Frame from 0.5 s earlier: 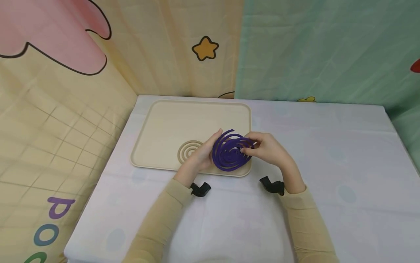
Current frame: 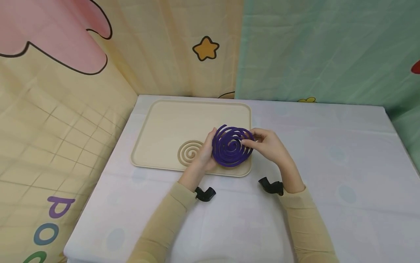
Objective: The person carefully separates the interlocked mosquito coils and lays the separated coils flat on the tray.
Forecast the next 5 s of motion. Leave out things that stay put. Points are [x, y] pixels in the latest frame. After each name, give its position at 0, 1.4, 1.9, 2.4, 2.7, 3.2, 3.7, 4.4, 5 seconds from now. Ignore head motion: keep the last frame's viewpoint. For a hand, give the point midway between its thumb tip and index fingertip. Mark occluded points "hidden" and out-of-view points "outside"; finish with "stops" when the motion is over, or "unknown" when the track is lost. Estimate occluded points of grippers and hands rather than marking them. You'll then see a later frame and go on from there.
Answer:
purple spiral mosquito coil: [231, 147] [232, 145] [229, 143] [224, 139] [221, 137] [219, 135] [204, 130] [196, 123] [199, 123]
purple spiral mosquito coil: [234, 145] [236, 142] [233, 140] [231, 135] [229, 133] [232, 132] [238, 126] [235, 119] [233, 123]
left hand: [221, 131] [215, 136] [212, 136] [209, 133] [205, 131] [210, 129] [195, 124] [192, 119] [192, 117]
right hand: [243, 142] [244, 139] [242, 138] [239, 137] [236, 134] [238, 131] [241, 122] [239, 115] [238, 119]

